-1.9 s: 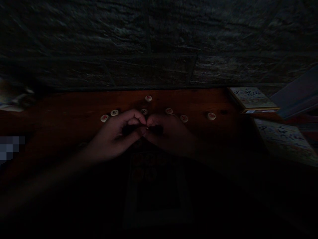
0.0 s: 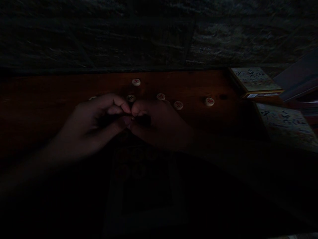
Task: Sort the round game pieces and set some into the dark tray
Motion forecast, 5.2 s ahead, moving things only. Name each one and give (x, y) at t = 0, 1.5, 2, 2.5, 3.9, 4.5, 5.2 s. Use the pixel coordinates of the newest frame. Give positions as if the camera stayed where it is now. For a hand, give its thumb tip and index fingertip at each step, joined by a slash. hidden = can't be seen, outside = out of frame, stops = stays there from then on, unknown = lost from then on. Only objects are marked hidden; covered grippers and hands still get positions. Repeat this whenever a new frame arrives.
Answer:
round wooden game piece with black character: (132, 118) (132, 119) (132, 119) (131, 116) (129, 109) (130, 110) (126, 109)
left hand: (130, 118)/(132, 116) (128, 118)/(128, 111) (130, 119)/(132, 117) (128, 117)/(131, 115) (131, 110)/(131, 105) (130, 110)/(132, 106) (133, 116)/(137, 103)
right hand: (129, 123)/(136, 125) (127, 126)/(135, 126) (130, 123)/(134, 125) (132, 122)/(133, 124) (124, 116)/(128, 114) (129, 105)/(133, 115) (125, 109)/(130, 110)

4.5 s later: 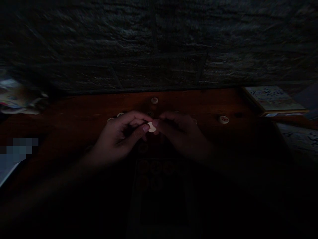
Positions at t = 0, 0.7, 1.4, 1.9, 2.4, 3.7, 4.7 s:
round wooden game piece with black character: (152, 127) (148, 126) (151, 125) (147, 123) (150, 125) (166, 140) hidden
left hand: (151, 127)/(153, 123) (154, 133)/(157, 121) (152, 127)/(153, 122) (149, 126)/(154, 116) (153, 130)/(152, 122) (130, 110)/(141, 113) (137, 143)/(134, 159)
right hand: (151, 123)/(154, 131) (148, 127)/(152, 126) (153, 123)/(154, 124) (149, 129)/(153, 123) (150, 123)/(151, 121) (164, 154)/(166, 142) (166, 189)/(156, 179)

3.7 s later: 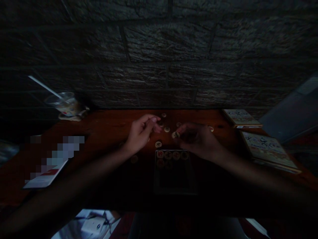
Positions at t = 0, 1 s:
left hand: (158, 118)/(161, 120) (161, 134)/(156, 146)
right hand: (174, 143)/(175, 137) (175, 167)/(168, 162)

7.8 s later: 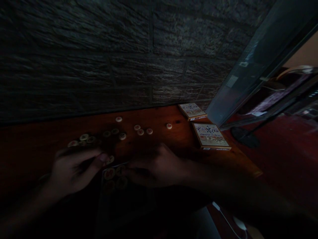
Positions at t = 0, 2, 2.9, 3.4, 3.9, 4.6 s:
left hand: (104, 152)/(107, 161) (121, 158)/(115, 160) (115, 154)/(113, 156) (100, 146)/(99, 155) stops

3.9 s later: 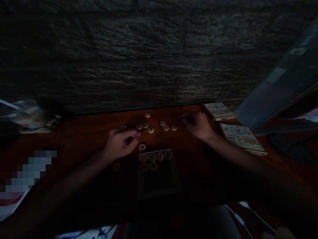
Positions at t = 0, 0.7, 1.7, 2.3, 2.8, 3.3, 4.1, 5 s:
left hand: (139, 134)/(137, 141) (139, 134)/(137, 142) (137, 132)/(135, 140) (122, 119)/(124, 124) (116, 118)/(107, 126) (117, 120)/(109, 127) (116, 121)/(105, 128) (116, 127)/(104, 138)

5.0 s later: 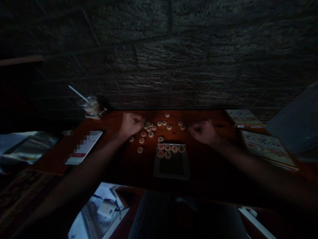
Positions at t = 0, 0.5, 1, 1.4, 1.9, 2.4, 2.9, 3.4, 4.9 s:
left hand: (144, 120)/(135, 126) (150, 120)/(142, 126) (138, 113)/(130, 121) (137, 113)/(130, 120) (137, 113)/(129, 118) (137, 113)/(129, 118) (141, 119)/(131, 124) (147, 141)/(143, 144) (182, 131)/(184, 125)
right hand: (188, 127)/(198, 134) (186, 126)/(199, 134) (195, 121)/(203, 128) (197, 119)/(196, 117) (198, 119)/(196, 117) (198, 119)/(195, 117) (197, 120)/(193, 118) (196, 121)/(192, 119) (181, 130)/(181, 132)

